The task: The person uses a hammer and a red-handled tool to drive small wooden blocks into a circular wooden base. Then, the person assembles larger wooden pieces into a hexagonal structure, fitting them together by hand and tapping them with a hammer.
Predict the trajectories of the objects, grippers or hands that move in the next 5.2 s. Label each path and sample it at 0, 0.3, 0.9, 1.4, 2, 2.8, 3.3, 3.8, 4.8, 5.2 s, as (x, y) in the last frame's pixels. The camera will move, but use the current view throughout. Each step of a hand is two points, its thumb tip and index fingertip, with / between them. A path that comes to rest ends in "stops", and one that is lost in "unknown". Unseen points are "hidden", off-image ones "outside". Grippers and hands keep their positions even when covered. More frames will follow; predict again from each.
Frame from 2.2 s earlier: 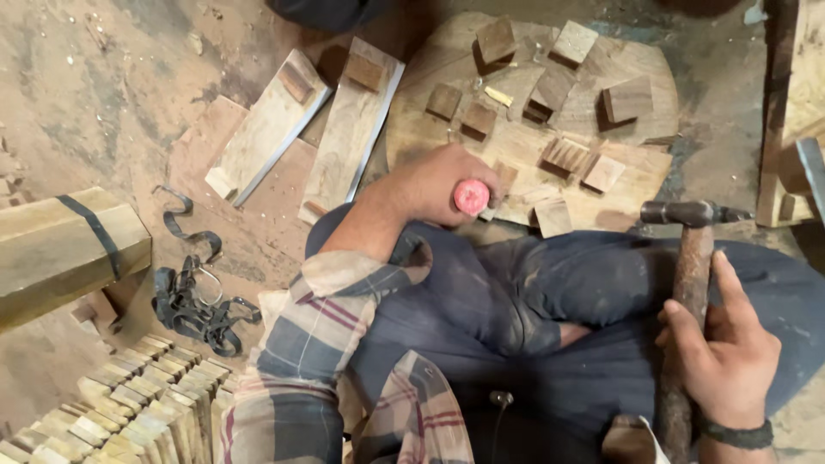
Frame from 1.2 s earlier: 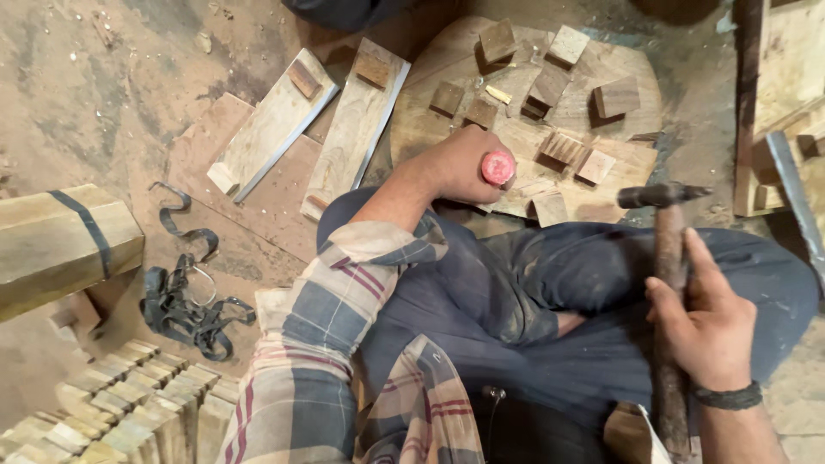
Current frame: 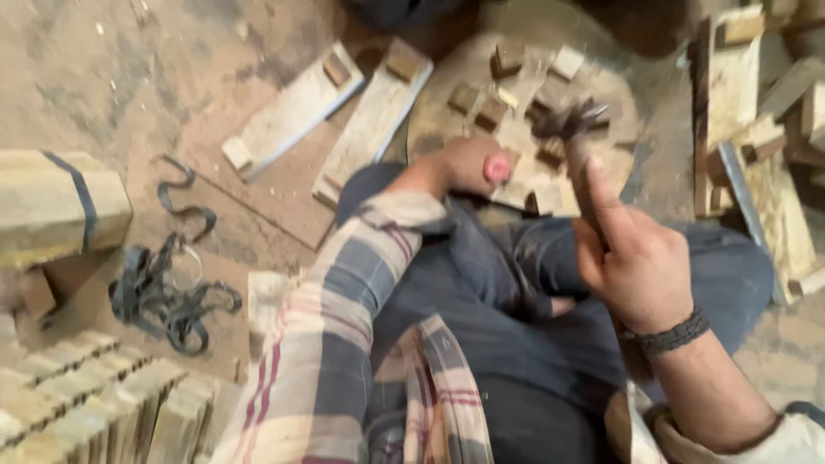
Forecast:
wooden-handled hammer: (588, 187) (575, 193) (652, 251) (646, 253) (620, 224) (587, 193) (689, 285) (685, 276) (609, 239) (579, 206)
red-handled chisel: (496, 169) (494, 167) (498, 164) (503, 167) (510, 168) (511, 169) (487, 158) (492, 186) (505, 178) (509, 180)
left hand: (489, 190)/(494, 175) (491, 185)/(500, 172) (498, 186)/(502, 176) (502, 187)/(505, 179) (507, 188)/(505, 175) (506, 188)/(501, 179) (489, 179)/(502, 162) (492, 205)/(509, 191) (501, 198)/(500, 186) (503, 196)/(507, 185)
right hand: (576, 219)/(585, 150) (576, 220)/(575, 156) (641, 265)/(670, 225) (635, 265)/(661, 226) (616, 256)/(638, 202) (583, 225)/(600, 163) (674, 298)/(713, 255) (669, 298)/(700, 263) (609, 271)/(626, 215) (575, 236)/(577, 167)

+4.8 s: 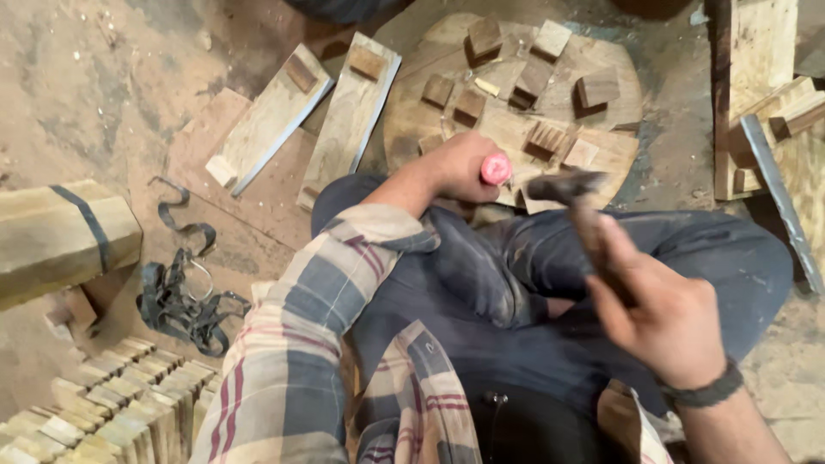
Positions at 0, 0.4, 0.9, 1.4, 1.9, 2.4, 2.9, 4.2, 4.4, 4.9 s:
wooden-handled hammer: (597, 247) (555, 219) (644, 240) (693, 256) (695, 257) (695, 251) (703, 247) (689, 246) stops
red-handled chisel: (495, 170) (501, 171) (493, 193) (479, 138) (542, 157) (556, 122) (574, 109) stops
left hand: (492, 194)/(491, 179) (496, 189)/(500, 176) (490, 202)/(503, 188) (509, 159)/(506, 140) (572, 164)/(564, 134) (575, 140)/(576, 126) (592, 129)/(578, 122) (593, 123)/(578, 119) (593, 127)/(583, 120) (594, 126)/(591, 119)
right hand: (600, 280)/(613, 223) (555, 250)/(549, 178) (629, 270)/(659, 213) (676, 273)/(720, 224) (676, 276)/(720, 224) (675, 268)/(720, 217) (685, 265)/(728, 215) (668, 261)/(713, 203) stops

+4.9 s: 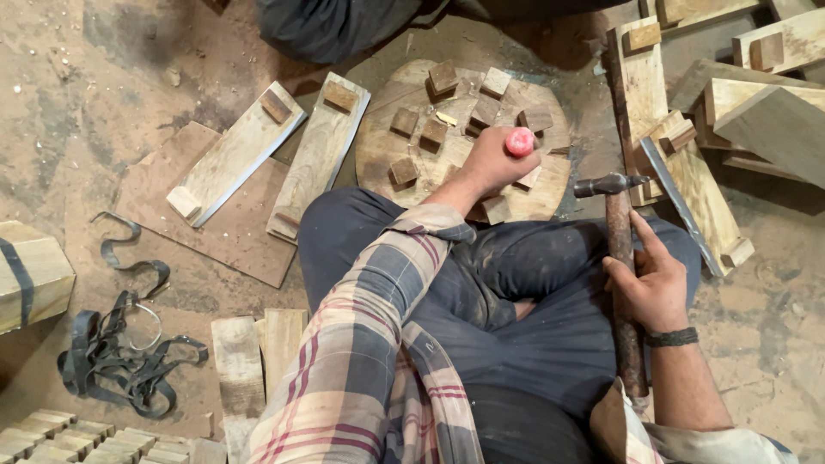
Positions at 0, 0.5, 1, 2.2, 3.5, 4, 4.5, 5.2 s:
wooden-handled hammer: (621, 247) (619, 249) (618, 249) (662, 202) (669, 186) (670, 167) (673, 164) (655, 155)
red-handled chisel: (518, 143) (516, 141) (519, 142) (590, 203) (597, 192) (598, 187) (604, 183) (593, 180)
left hand: (535, 155)/(532, 150) (531, 156)/(524, 151) (534, 158)/(521, 152) (595, 219)/(611, 191) (604, 209)/(618, 180) (606, 200)/(621, 174) (612, 198)/(626, 171) (626, 187)/(626, 169)
right hand: (608, 262)/(632, 212) (605, 262)/(630, 213) (605, 262)/(629, 214) (632, 221)/(639, 210) (645, 206)/(648, 195) (641, 197)/(646, 187) (648, 187)/(650, 179) (623, 182)/(630, 173)

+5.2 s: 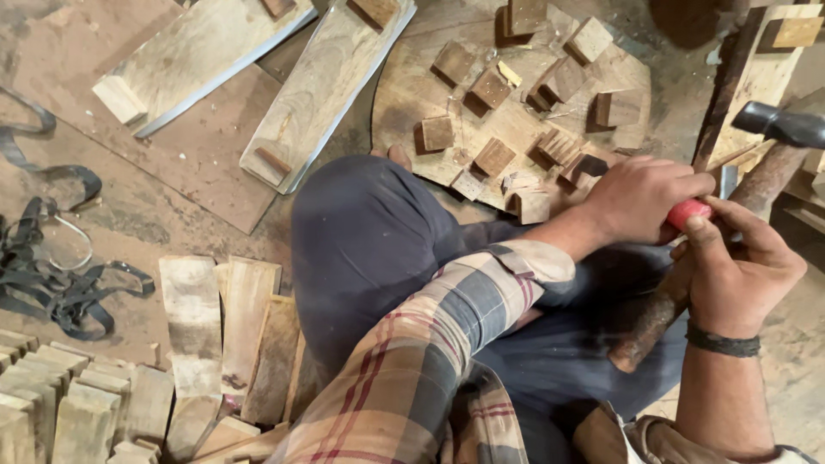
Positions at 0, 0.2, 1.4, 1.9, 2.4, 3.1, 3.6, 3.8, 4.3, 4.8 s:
wooden-handled hammer: (748, 198) (751, 197) (762, 195) (773, 288) (750, 280) (742, 284) (763, 307) (727, 293) (704, 273) (697, 271)
red-handled chisel: (651, 196) (651, 194) (661, 197) (660, 184) (655, 185) (643, 186) (675, 186) (632, 105) (573, 96) (571, 104)
left hand: (680, 212)/(692, 192) (686, 220)/(693, 200) (698, 226)/(719, 195) (696, 205)/(712, 182) (704, 207)/(715, 177) (686, 208)/(691, 183) (727, 202)/(729, 187) (658, 118)/(660, 114) (601, 114)/(606, 100) (599, 126)/(604, 115)
right hand: (693, 217)/(704, 208) (692, 220)/(703, 207) (712, 220)/(722, 204) (729, 303)/(771, 301) (722, 291)/(756, 310) (711, 300)/(749, 305) (728, 312)/(734, 330) (717, 300)/(713, 292) (695, 275)/(685, 272) (690, 271)/(680, 270)

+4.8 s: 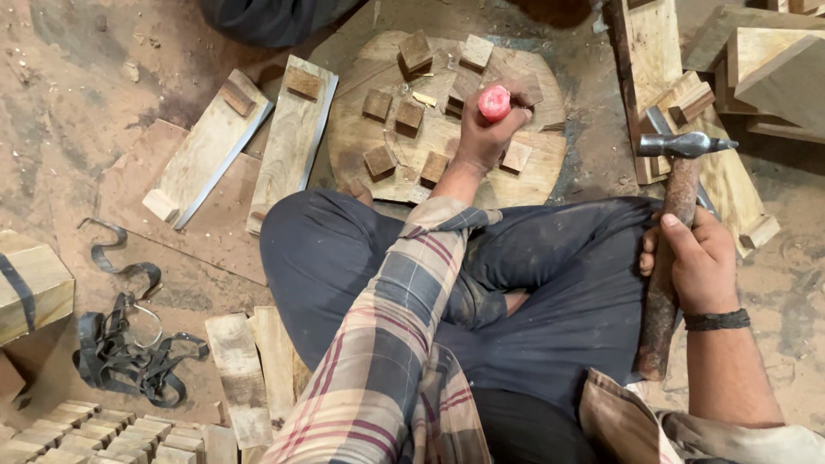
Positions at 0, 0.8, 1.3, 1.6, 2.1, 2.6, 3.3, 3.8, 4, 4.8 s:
wooden-handled hammer: (677, 215) (621, 192) (604, 180) (661, 197) (640, 238) (627, 204) (640, 164) (681, 236) (674, 231) (673, 231)
red-handled chisel: (494, 104) (520, 118) (530, 125) (499, 109) (496, 105) (524, 115) (538, 129) (499, 94) (506, 102) (531, 88)
left hand: (525, 114)/(526, 103) (547, 127)/(549, 114) (554, 133)/(548, 119) (530, 122)/(530, 112) (526, 116)/(524, 107) (543, 124)/(544, 115) (558, 138)/(555, 120) (529, 109)/(529, 92) (531, 119)/(534, 102) (553, 104)/(551, 93)
right hand: (669, 217)/(661, 220) (601, 207)/(632, 182) (590, 195)/(625, 181) (634, 214)/(671, 203) (627, 246)/(629, 250) (613, 226)/(638, 206) (608, 180)/(650, 159) (672, 236)/(669, 235) (666, 231)/(662, 228) (664, 232)/(657, 226)

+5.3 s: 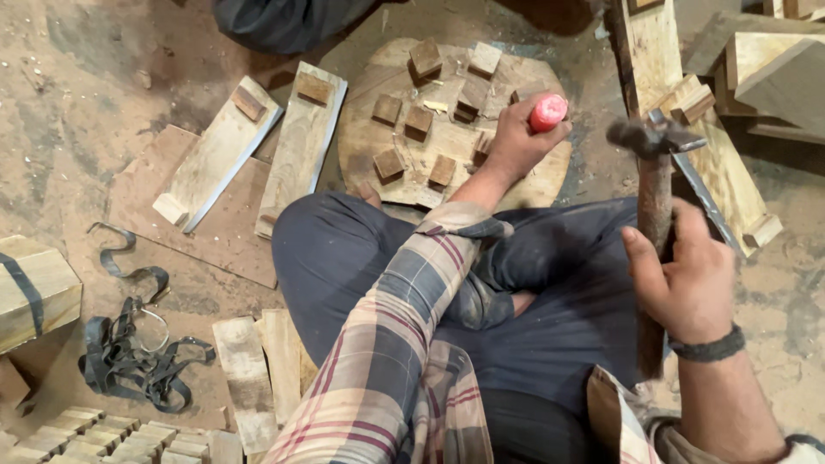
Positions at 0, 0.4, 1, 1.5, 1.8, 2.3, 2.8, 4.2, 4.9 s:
wooden-handled hammer: (654, 210) (635, 184) (649, 232) (640, 237) (638, 235) (597, 194) (615, 213) (648, 187) (648, 235)
red-handled chisel: (547, 113) (540, 133) (506, 112) (501, 109) (514, 115) (521, 129) (500, 114) (526, 130) (504, 117)
left hand: (567, 125)/(560, 104) (559, 140)/(553, 121) (534, 127)/(531, 119) (531, 122)/(527, 113) (538, 130)/(535, 122) (550, 136)/(549, 122) (531, 126)/(527, 116) (547, 140)/(543, 134) (532, 131)/(531, 119)
right hand: (633, 236)/(659, 211) (608, 198)/(641, 174) (641, 238)/(638, 234) (630, 239)/(629, 235) (627, 238)/(626, 233) (586, 213)/(611, 164) (605, 230)/(626, 186) (638, 194)/(666, 120) (640, 248)/(671, 197)

